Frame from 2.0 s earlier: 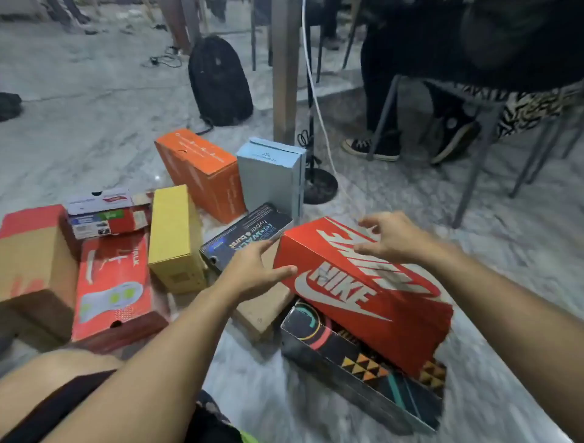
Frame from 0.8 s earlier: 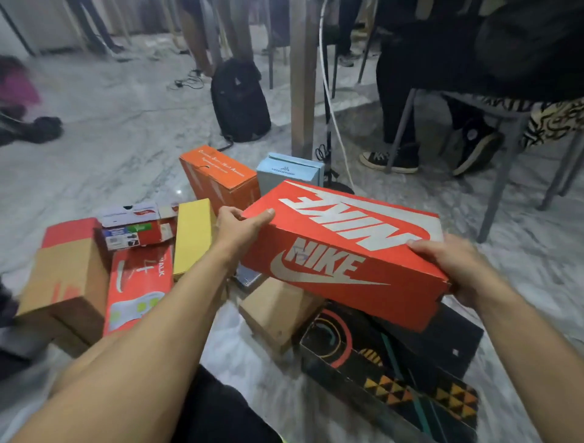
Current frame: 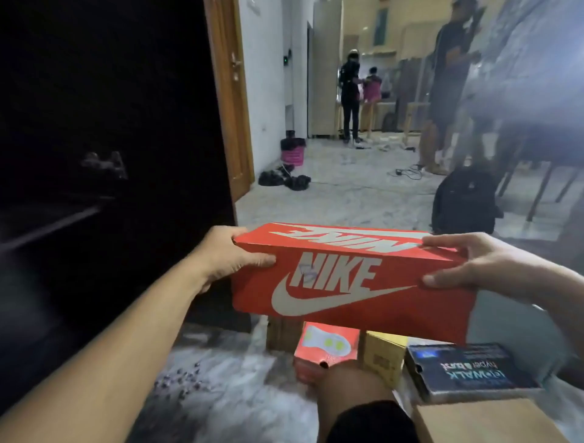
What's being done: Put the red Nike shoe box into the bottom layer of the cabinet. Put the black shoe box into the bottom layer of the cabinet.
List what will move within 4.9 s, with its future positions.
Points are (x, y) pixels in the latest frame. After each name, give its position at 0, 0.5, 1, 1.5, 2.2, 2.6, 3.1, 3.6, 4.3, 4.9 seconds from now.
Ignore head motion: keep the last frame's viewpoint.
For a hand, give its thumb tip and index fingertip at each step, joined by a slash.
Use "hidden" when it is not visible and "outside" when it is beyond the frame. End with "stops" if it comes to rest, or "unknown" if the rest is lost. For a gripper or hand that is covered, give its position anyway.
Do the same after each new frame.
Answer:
red Nike shoe box: (354, 279) (155, 287) (72, 323) (62, 351) (48, 331) (43, 329) (40, 322) (16, 334) stops
left hand: (276, 263)/(266, 250) (102, 282)/(78, 256) (4, 362)/outside (14, 398)/outside (28, 411)/(12, 399) (3, 400)/(3, 376) (99, 351)/(85, 334) (251, 306)/(238, 280) outside outside
right hand: (430, 292)/(412, 248) (252, 274)/(257, 238) (155, 301)/(157, 284) (131, 331)/(126, 316) (102, 331)/(95, 319) (101, 335)/(77, 312) (136, 317)/(131, 307) (289, 287)/(288, 269) outside outside

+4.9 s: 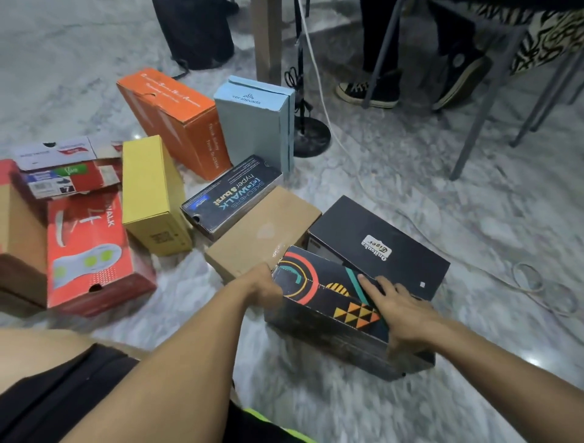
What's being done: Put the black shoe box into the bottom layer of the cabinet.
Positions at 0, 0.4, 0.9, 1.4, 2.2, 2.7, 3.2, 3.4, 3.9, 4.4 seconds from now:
black Foamies shoe box with colorful patterns: (342, 311) (342, 299) (327, 223) (63, 123) hidden hidden hidden hidden hidden hidden
left hand: (277, 303)/(277, 296) (278, 302)/(278, 279) (256, 221)/(249, 173) outside unknown
right hand: (390, 356)/(363, 269) (384, 316)/(411, 273) (389, 194)/(427, 198) (192, 129)/(219, 61) outside outside outside outside unknown

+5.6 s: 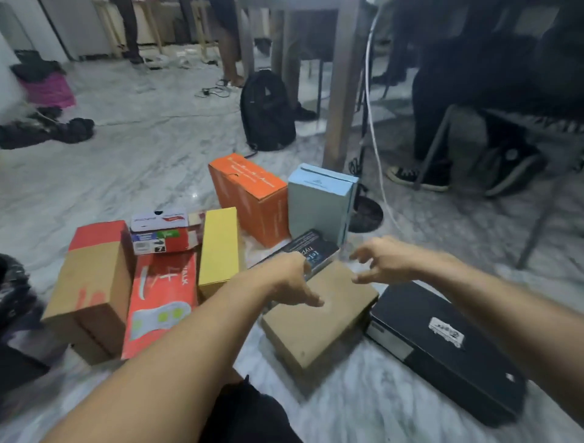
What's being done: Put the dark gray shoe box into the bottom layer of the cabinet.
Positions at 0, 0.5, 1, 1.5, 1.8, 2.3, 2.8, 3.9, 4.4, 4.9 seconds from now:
dark gray shoe box with white label: (447, 347) (447, 347) (447, 335) (448, 337) (458, 318) (397, 275) (351, 284) outside outside hidden
left hand: (325, 301)/(306, 274) (378, 318)/(364, 303) (400, 322)/(405, 317) (395, 312)/(392, 295) (396, 292)/(379, 261) (350, 249)/(340, 242) (305, 267)/(286, 267) outside unknown
right hand: (350, 281)/(352, 260) (439, 353)/(454, 327) (462, 369)/(509, 360) (491, 345)/(536, 359) (524, 305)/(562, 318) (447, 251)/(473, 261) (395, 272)/(410, 261) (111, 244)/(99, 198) outside outside

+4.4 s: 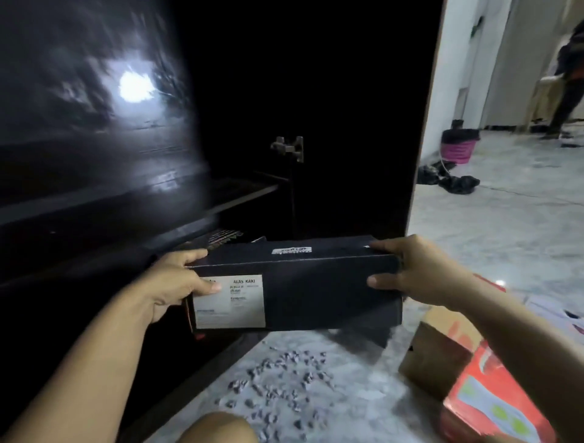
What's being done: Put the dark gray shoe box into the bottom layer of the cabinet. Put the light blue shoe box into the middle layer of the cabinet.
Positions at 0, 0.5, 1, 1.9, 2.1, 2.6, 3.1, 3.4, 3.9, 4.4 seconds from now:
dark gray shoe box with white label: (294, 285) (223, 256) (210, 245) (215, 239) stops
left hand: (219, 295)/(212, 256) (178, 283)/(153, 255) (175, 261)/(155, 243) (179, 260)/(148, 247) (197, 276)/(170, 272) (375, 304)/(355, 292) (576, 420)/(531, 377) outside outside outside
right hand: (366, 282)/(365, 249) (276, 246)/(271, 224) (260, 226)/(251, 212) (247, 248)/(233, 223) (262, 255)/(258, 247) (419, 287)/(419, 277) outside outside outside outside

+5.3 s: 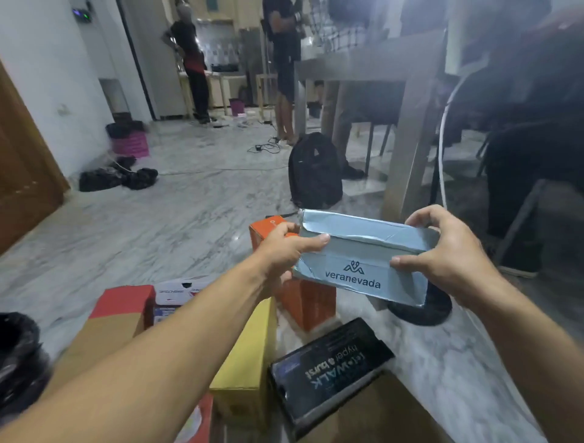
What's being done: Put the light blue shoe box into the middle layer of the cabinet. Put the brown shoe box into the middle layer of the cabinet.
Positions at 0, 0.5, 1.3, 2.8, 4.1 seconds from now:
light blue Veranevada shoe box: (363, 258) (190, 271) hidden hidden hidden
left hand: (329, 241)/(313, 232) (111, 257)/(114, 273) unknown
right hand: (387, 262)/(406, 229) (248, 286)/(271, 189) unknown

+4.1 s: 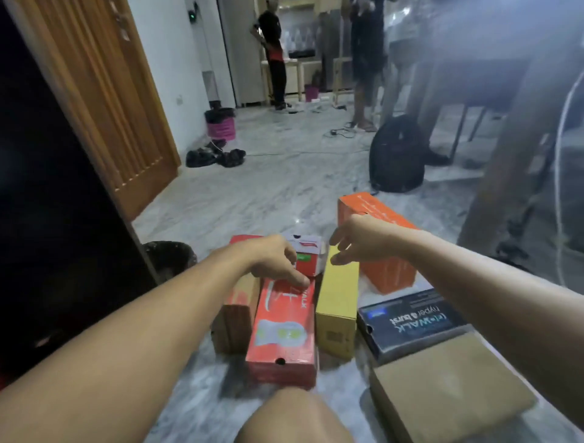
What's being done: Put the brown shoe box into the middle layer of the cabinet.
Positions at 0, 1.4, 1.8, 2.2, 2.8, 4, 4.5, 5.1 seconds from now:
plain brown cardboard shoe box: (449, 388) (463, 357) (426, 266) (345, 209) (47, 162) outside outside outside
left hand: (311, 284)/(295, 270) (422, 375)/(408, 372) (387, 280)/(367, 273) (297, 242)/(263, 203) outside outside outside outside
right hand: (328, 263)/(330, 246) (500, 343)/(525, 347) (483, 258)/(502, 243) (403, 202)/(420, 156) (106, 129)/(130, 51) outside outside outside

